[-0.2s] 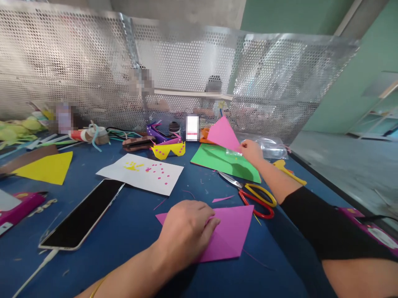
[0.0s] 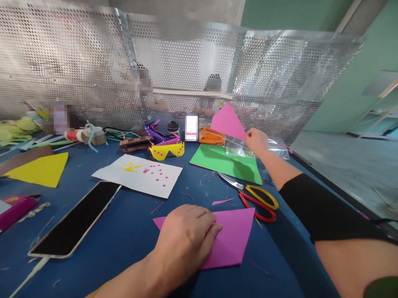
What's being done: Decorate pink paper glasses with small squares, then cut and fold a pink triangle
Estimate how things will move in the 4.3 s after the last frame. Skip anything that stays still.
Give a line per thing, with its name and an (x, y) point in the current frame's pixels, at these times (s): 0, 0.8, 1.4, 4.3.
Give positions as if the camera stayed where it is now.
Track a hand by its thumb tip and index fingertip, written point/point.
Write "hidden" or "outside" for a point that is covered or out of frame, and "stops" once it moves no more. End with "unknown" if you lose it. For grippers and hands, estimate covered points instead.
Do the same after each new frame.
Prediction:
small pink paper triangle: (228, 123) (227, 127) (225, 126) (87, 170)
large creased pink paper: (223, 236) (223, 236) (223, 236) (208, 237)
clear plastic bag: (256, 147) (256, 147) (266, 148) (266, 148)
left hand: (220, 223)/(218, 227) (218, 223)/(219, 227) (211, 210)/(213, 203) (152, 149)/(150, 147)
right hand: (242, 138)/(246, 134) (240, 135)/(244, 131) (226, 133)/(227, 133) (238, 216)/(234, 216)

